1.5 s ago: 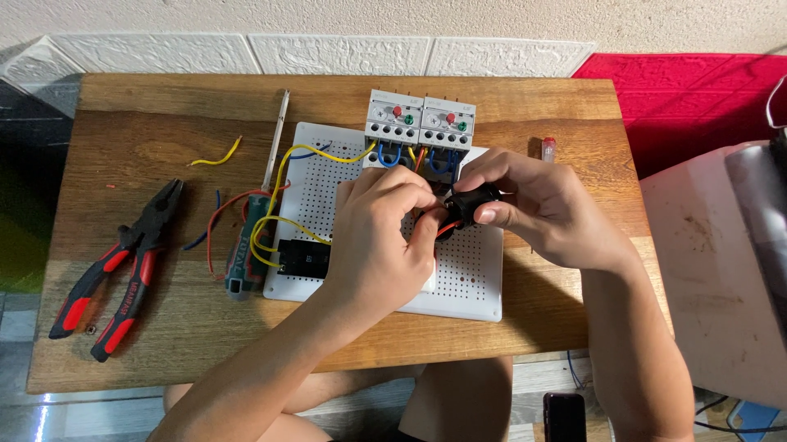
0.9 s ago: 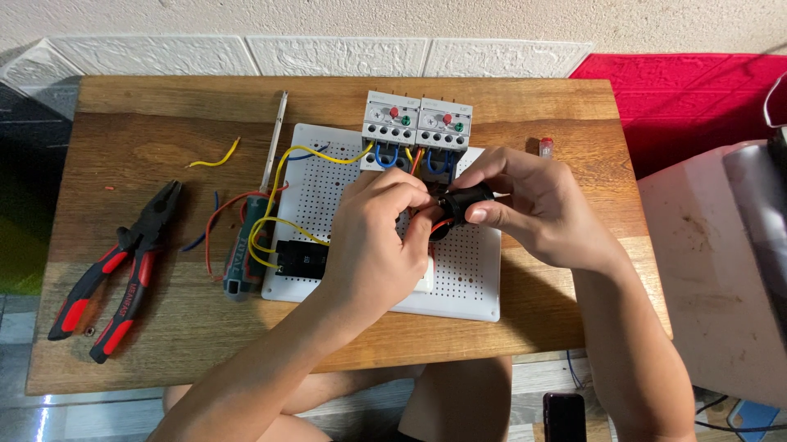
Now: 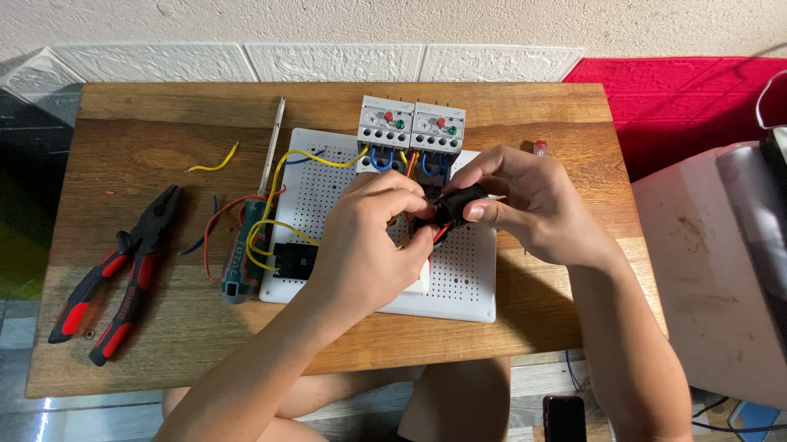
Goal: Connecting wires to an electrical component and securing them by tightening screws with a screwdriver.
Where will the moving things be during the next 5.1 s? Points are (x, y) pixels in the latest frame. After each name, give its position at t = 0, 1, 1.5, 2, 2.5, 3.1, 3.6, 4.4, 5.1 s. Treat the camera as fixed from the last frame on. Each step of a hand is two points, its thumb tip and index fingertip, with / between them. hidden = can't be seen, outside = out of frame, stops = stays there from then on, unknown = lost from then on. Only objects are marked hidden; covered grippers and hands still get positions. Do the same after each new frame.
short red wire: (432, 206) (427, 218) (428, 220) (429, 220) (429, 220) (427, 225) (425, 224) (434, 218) (441, 217)
right hand: (466, 214)/(462, 190) (470, 207)/(455, 193) (469, 214)/(453, 195) (472, 213)/(455, 194) (467, 219)/(451, 198) (469, 216)/(454, 200) (467, 214)/(452, 197) (462, 218)/(438, 214) (453, 223)/(448, 223)

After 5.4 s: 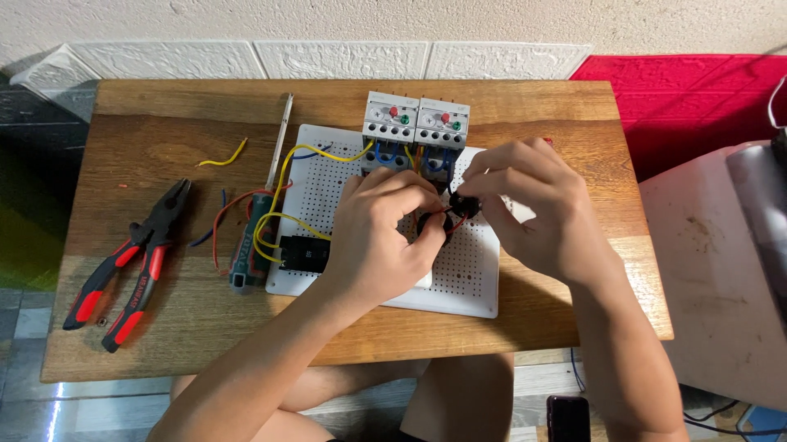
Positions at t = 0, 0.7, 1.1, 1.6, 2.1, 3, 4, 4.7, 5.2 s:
right hand: (479, 195)/(464, 196) (461, 213)/(453, 213) (467, 207)/(463, 206) (465, 192)/(450, 208) (460, 212)/(450, 211) (463, 204)/(460, 215) (489, 213)/(478, 176) (473, 225)/(457, 193) (468, 229)/(455, 192)

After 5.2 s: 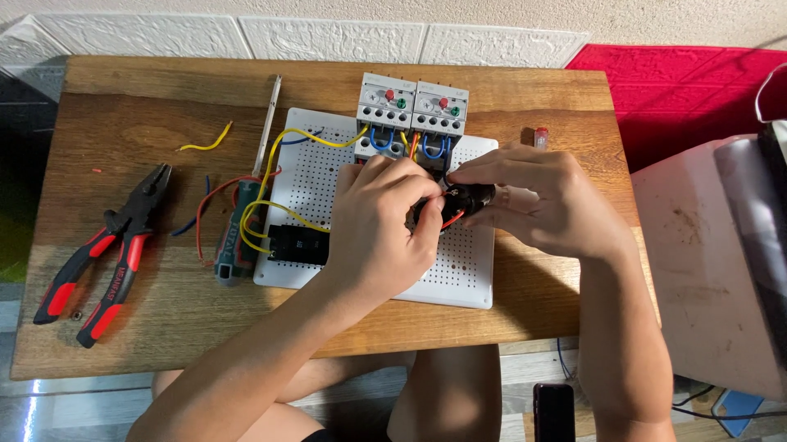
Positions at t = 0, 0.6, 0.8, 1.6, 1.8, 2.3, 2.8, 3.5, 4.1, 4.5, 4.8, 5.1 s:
short red wire: (443, 194) (440, 195) (439, 195) (439, 196) (440, 196) (440, 196) (439, 199) (439, 201) (437, 205) stops
left hand: (437, 196)/(439, 205) (435, 199)/(439, 208) (434, 198)/(438, 207) (433, 199)/(437, 208) (433, 199)/(438, 208) (433, 199)/(438, 208) (434, 198)/(438, 211) (433, 198)/(437, 208) (431, 210)/(433, 206) (424, 214)/(431, 209) stops
right hand: (468, 219)/(456, 180) (466, 220)/(456, 177) (466, 222)/(455, 180) (466, 224)/(456, 183) (467, 222)/(456, 183) (468, 223)/(456, 185) (465, 221)/(454, 185) (459, 223)/(453, 184) (459, 226)/(454, 185) (459, 234)/(453, 195) stops

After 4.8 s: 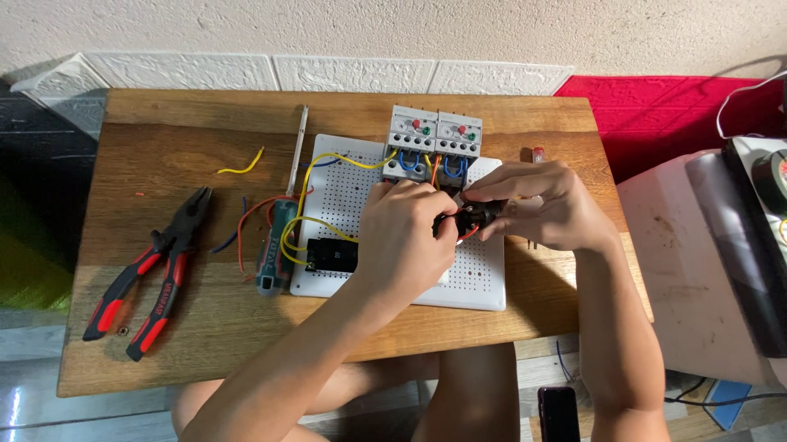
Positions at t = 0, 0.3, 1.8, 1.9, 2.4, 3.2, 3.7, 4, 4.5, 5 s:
black cylindrical lamp socket: (481, 214) (490, 213) (503, 190) (502, 191) (483, 192) (469, 190) (466, 193) (463, 195) (463, 198) (467, 188)
left hand: (445, 217)/(453, 216) (447, 214)/(456, 215) (457, 210)/(466, 212) stops
right hand: (483, 233)/(472, 202) (483, 235)/(475, 203) (475, 228)/(476, 189) (476, 228)/(475, 192) (475, 227)/(474, 189) (493, 206)/(481, 183) (497, 216)/(486, 187) (500, 226)/(487, 182) (499, 235)/(494, 198) (498, 192)/(483, 177)

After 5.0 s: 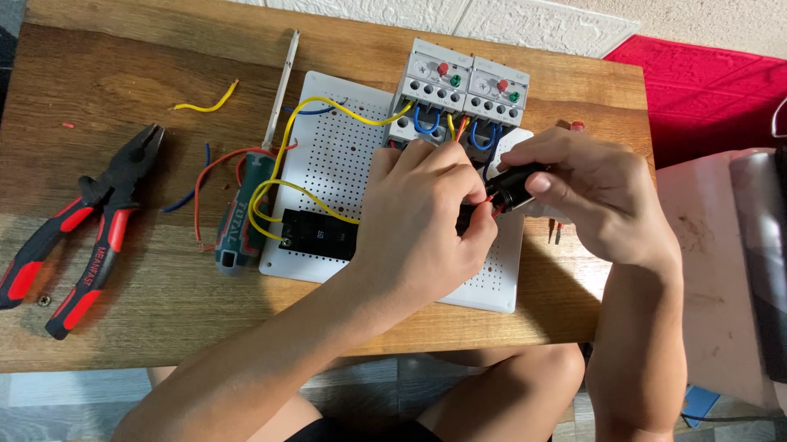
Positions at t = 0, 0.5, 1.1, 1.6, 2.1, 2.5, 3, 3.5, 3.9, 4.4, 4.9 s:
black cylindrical lamp socket: (516, 187) (516, 187) (519, 194) (518, 199) (526, 194) (521, 193) (518, 188) (542, 193) stops
short red wire: (488, 199) (487, 200) (486, 201) (483, 203) (488, 204) (490, 200) (492, 200) (490, 201) (498, 207) (495, 202) (502, 209)
left hand: (483, 205)/(471, 214) (482, 206)/(472, 212) (484, 203)/(472, 209) (489, 204)/(469, 211) (482, 203)/(476, 211) (487, 204)/(477, 210) (484, 205)/(480, 210) (481, 206)/(481, 210) (494, 214)/(484, 222) (484, 207)/(492, 213) (488, 211)/(485, 218)
right hand: (530, 183)/(513, 161) (533, 184)/(517, 160) (525, 208)/(520, 175) (517, 238)/(525, 180) (526, 226)/(531, 188) (535, 218)/(546, 189) (519, 207)/(512, 182) (503, 199)/(502, 200) (503, 212)/(504, 209) (518, 200)/(519, 197) (517, 200)/(504, 203)

